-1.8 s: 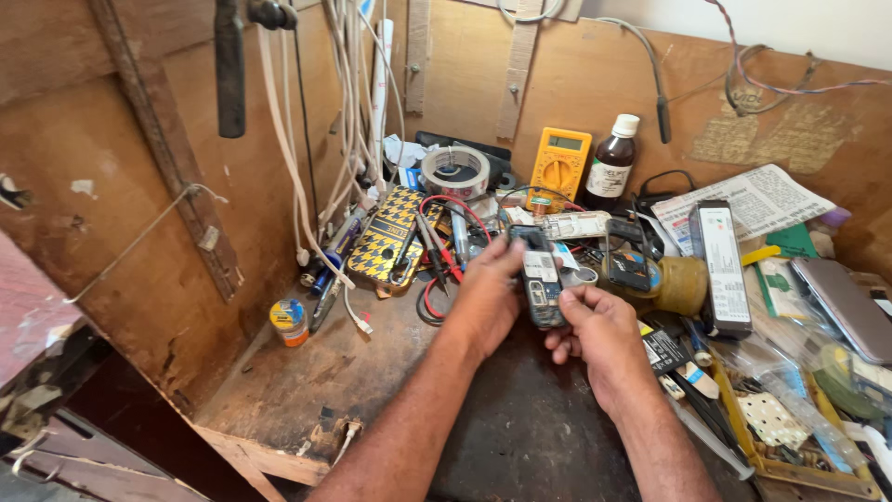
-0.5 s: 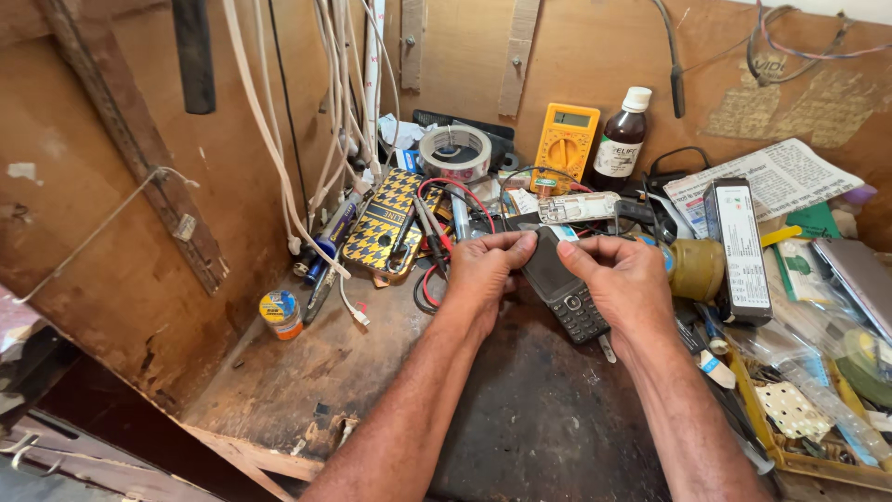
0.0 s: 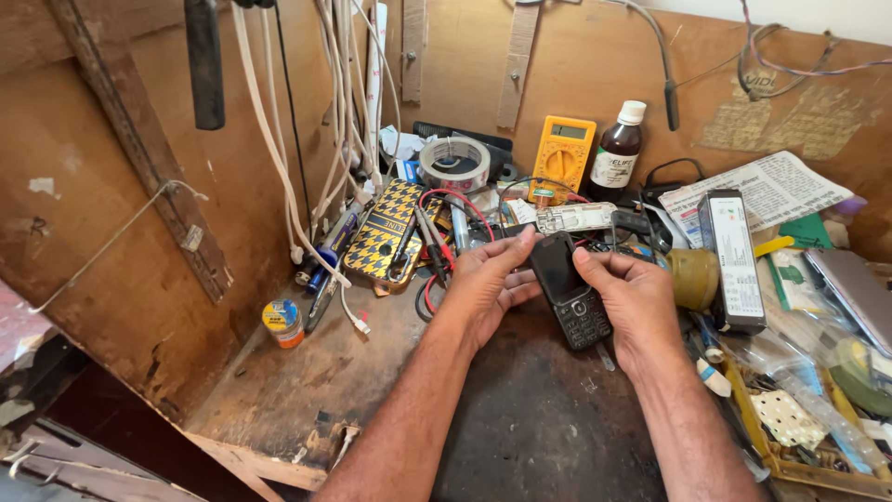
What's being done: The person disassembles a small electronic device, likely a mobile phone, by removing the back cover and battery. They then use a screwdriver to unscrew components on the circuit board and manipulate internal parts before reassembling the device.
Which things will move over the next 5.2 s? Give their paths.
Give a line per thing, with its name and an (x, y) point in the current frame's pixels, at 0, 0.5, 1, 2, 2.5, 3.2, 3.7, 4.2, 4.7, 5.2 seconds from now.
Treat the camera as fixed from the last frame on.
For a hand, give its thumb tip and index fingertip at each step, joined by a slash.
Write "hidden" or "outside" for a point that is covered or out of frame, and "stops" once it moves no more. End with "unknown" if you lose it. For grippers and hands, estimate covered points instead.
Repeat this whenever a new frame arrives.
black phone front housing with keypad: (569, 290) (560, 291) (563, 288) (515, 277) (535, 273) (532, 273) (530, 275) (513, 273) stops
phone circuit board with screen: hidden hidden hidden (515, 274) (536, 270) (534, 271) (531, 272) (516, 270) stops
left hand: (526, 234)/(539, 244) (535, 256)/(536, 245) (534, 251)/(536, 246) (470, 228)/(522, 239) (540, 254)/(534, 239) (532, 252)/(517, 233) (530, 250)/(517, 238) (516, 245)/(517, 232) (478, 226)/(509, 231) (471, 230)/(511, 233)
right hand: (582, 253)/(575, 258) (581, 255)/(573, 260) (589, 251)/(575, 260) (588, 256)/(589, 249) (562, 273)/(559, 269) (559, 274)/(553, 273) (556, 274)/(550, 277) (573, 294)/(589, 284) (583, 275)/(587, 258) (561, 284)/(563, 268)

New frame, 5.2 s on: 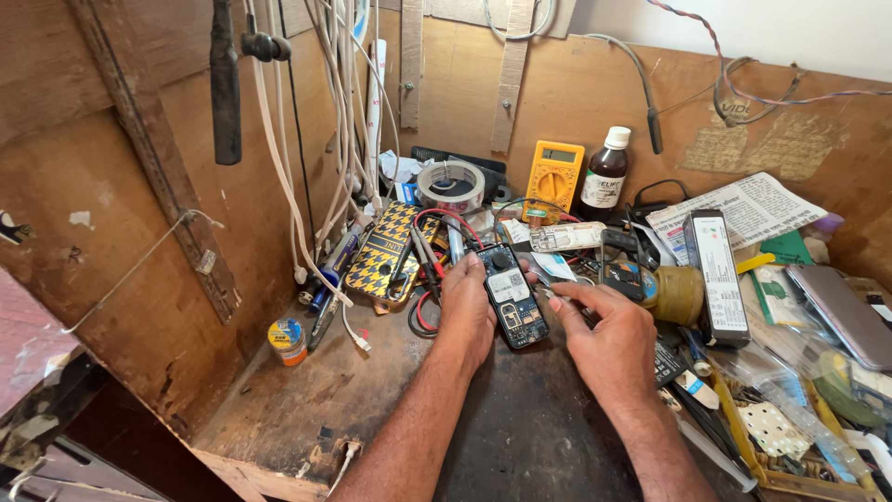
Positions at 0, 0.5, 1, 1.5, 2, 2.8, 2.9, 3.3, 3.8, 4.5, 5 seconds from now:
black phone front housing with keypad: (511, 297) (508, 295) (507, 293) (507, 294) (506, 293) (495, 283) (494, 282) (495, 282) (495, 285) (488, 278) (507, 284)
phone circuit board with screen: (511, 294) (508, 292) (507, 291) (507, 291) (506, 290) (495, 280) (494, 279) (495, 279) (497, 282) (488, 275) (507, 281)
left hand: (469, 253)/(507, 255) (465, 253)/(496, 252) (464, 254)/(496, 253) (463, 252)/(496, 253) (464, 251)/(503, 248) (454, 244)/(478, 228) (451, 245)/(476, 227) (453, 245)/(476, 228) (455, 245)/(479, 229) (448, 237)/(469, 215) (477, 238)/(499, 218)
right hand: (555, 304)/(556, 289) (562, 302)/(565, 294) (547, 310)/(549, 298) (544, 309)/(546, 299) (549, 312)/(547, 306) (550, 310)/(554, 295) (549, 311)/(551, 298) (549, 318)/(547, 307) (548, 321)/(548, 312) (547, 311)/(554, 304) (524, 341)/(526, 331)

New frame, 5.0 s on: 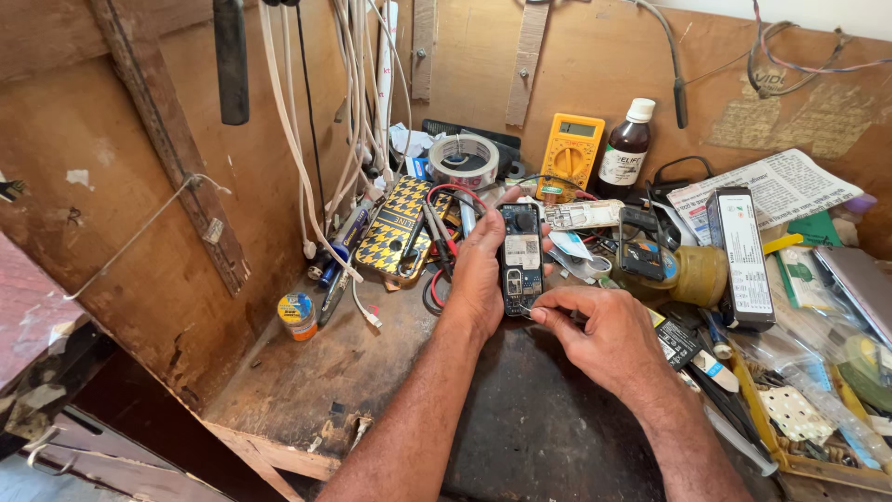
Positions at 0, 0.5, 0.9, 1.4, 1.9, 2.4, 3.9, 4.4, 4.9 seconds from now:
phone circuit board with screen: (521, 257) (521, 258) (511, 248) (512, 253) (518, 257) (518, 254) (543, 266) (536, 270) (570, 263)
left hand: (491, 210)/(514, 190) (489, 210)/(516, 193) (466, 218)/(492, 199) (472, 218)/(493, 201) (484, 221)/(501, 201) (475, 215)/(517, 201) (492, 223)/(503, 196) (483, 216)/(507, 194) (471, 220)/(502, 215)
right hand: (537, 318)/(540, 307) (532, 316)/(538, 307) (538, 292)/(544, 282) (572, 287)/(576, 277) (558, 292)/(562, 286) (565, 283)/(559, 282) (544, 295)/(570, 256) (521, 311)/(552, 253) (582, 262)/(569, 257)

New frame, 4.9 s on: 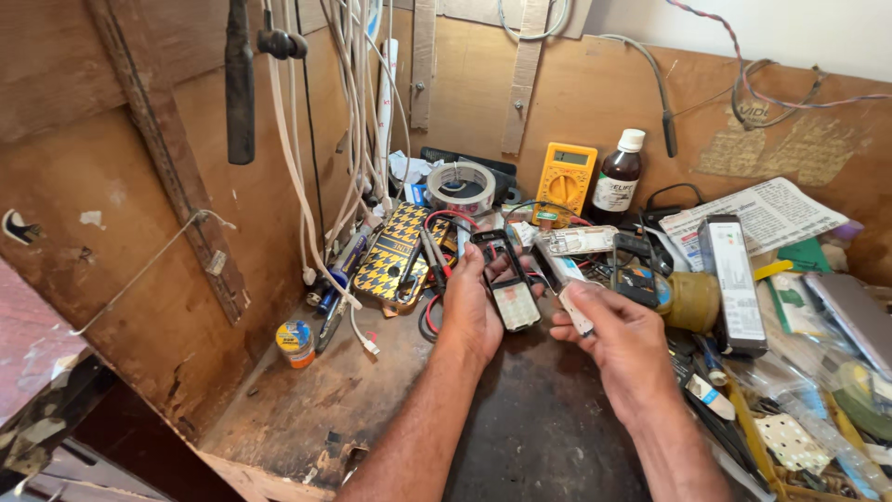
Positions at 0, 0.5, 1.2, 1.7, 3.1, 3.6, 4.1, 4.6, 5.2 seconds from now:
black phone front housing with keypad: (505, 280) (495, 282) (503, 285) (516, 295) (533, 344) stops
phone circuit board with screen: (563, 290) (567, 290) (575, 286) (567, 284) (555, 272) stops
left hand: (466, 247)/(497, 242) (527, 257)/(512, 237) (521, 247)/(523, 250) (523, 252)/(536, 234) (557, 288)/(567, 259) (556, 290)/(568, 256) stops
right hand: (575, 290)/(562, 284) (596, 285)/(566, 292) (606, 283)/(572, 285) (596, 285)/(568, 284) (594, 247)/(591, 231) (579, 247)/(588, 236) (571, 265)/(595, 244) (573, 262)/(601, 250) (581, 255)/(601, 246)

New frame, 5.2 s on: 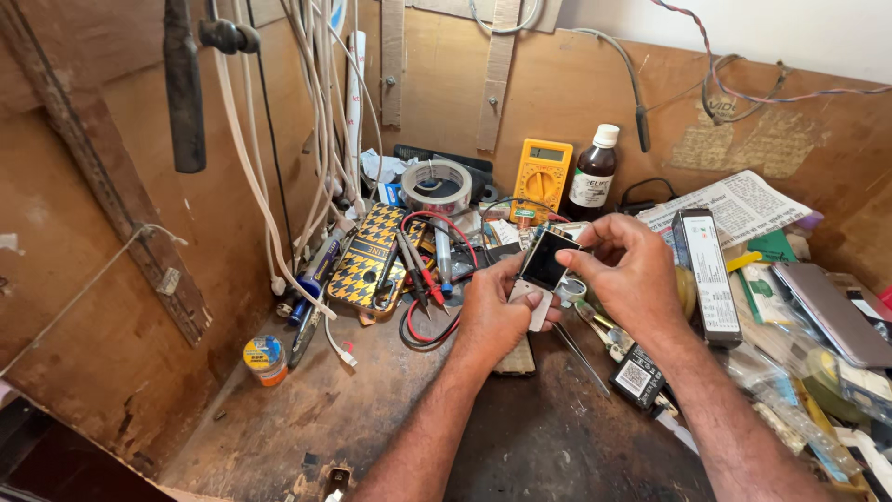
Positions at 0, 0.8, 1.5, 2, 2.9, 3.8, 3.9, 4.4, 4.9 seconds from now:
phone circuit board with screen: (541, 279) (543, 278) (542, 279) (542, 279) (541, 278) (541, 278) (541, 278) (551, 280) (548, 301)
left hand: (534, 298)/(547, 254) (539, 297)/(550, 255) (539, 298)/(548, 254) (539, 297)/(549, 256) (540, 292)/(552, 263) (543, 294)/(553, 259) (542, 294)/(554, 260) (557, 294)/(558, 259) (538, 271)/(536, 268)
right hand: (562, 257)/(581, 247) (567, 253)/(580, 247) (566, 249)/(581, 246) (564, 250)/(585, 244) (581, 242)/(571, 240) (575, 239)/(570, 241) (573, 240)/(568, 240) (583, 239)/(578, 239) (570, 257)/(566, 254)

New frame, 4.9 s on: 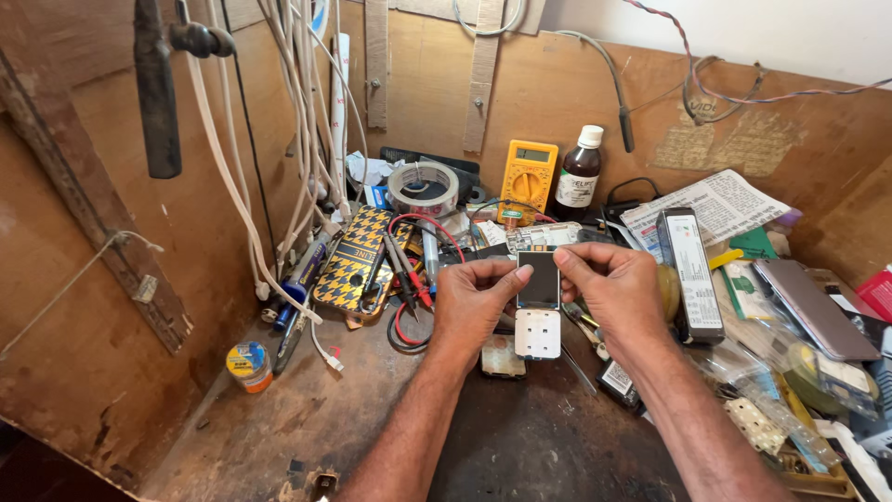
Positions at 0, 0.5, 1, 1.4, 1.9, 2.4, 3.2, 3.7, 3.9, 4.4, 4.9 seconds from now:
black phone front housing with keypad: (502, 342) (502, 342) (502, 342) (502, 342) (498, 293) (486, 300) (506, 313) (503, 314) (506, 316) (506, 318) (499, 316)
phone circuit board with screen: (538, 303) (536, 284) (537, 278) (577, 265) (562, 256) (518, 298) (512, 301) (508, 300) (509, 301) (505, 301) (501, 301)
left hand: (528, 273)/(526, 269) (515, 264)/(515, 266) (512, 257)/(513, 261) (501, 285)/(478, 273) (467, 270)/(459, 254) (467, 273)/(467, 254) (464, 275)/(478, 255) (463, 275)/(478, 257) (464, 274)/(479, 256) (495, 282)/(476, 257) (490, 281)/(472, 252)
right hand: (559, 258)/(555, 255) (542, 281)/(540, 276) (576, 279)/(537, 286) (603, 271)/(579, 270) (566, 286)/(571, 262) (516, 324)/(538, 291) (507, 325)/(528, 290) (506, 326)/(524, 292) (506, 324)/(523, 292) (500, 327)/(516, 294) (536, 299)/(541, 279)

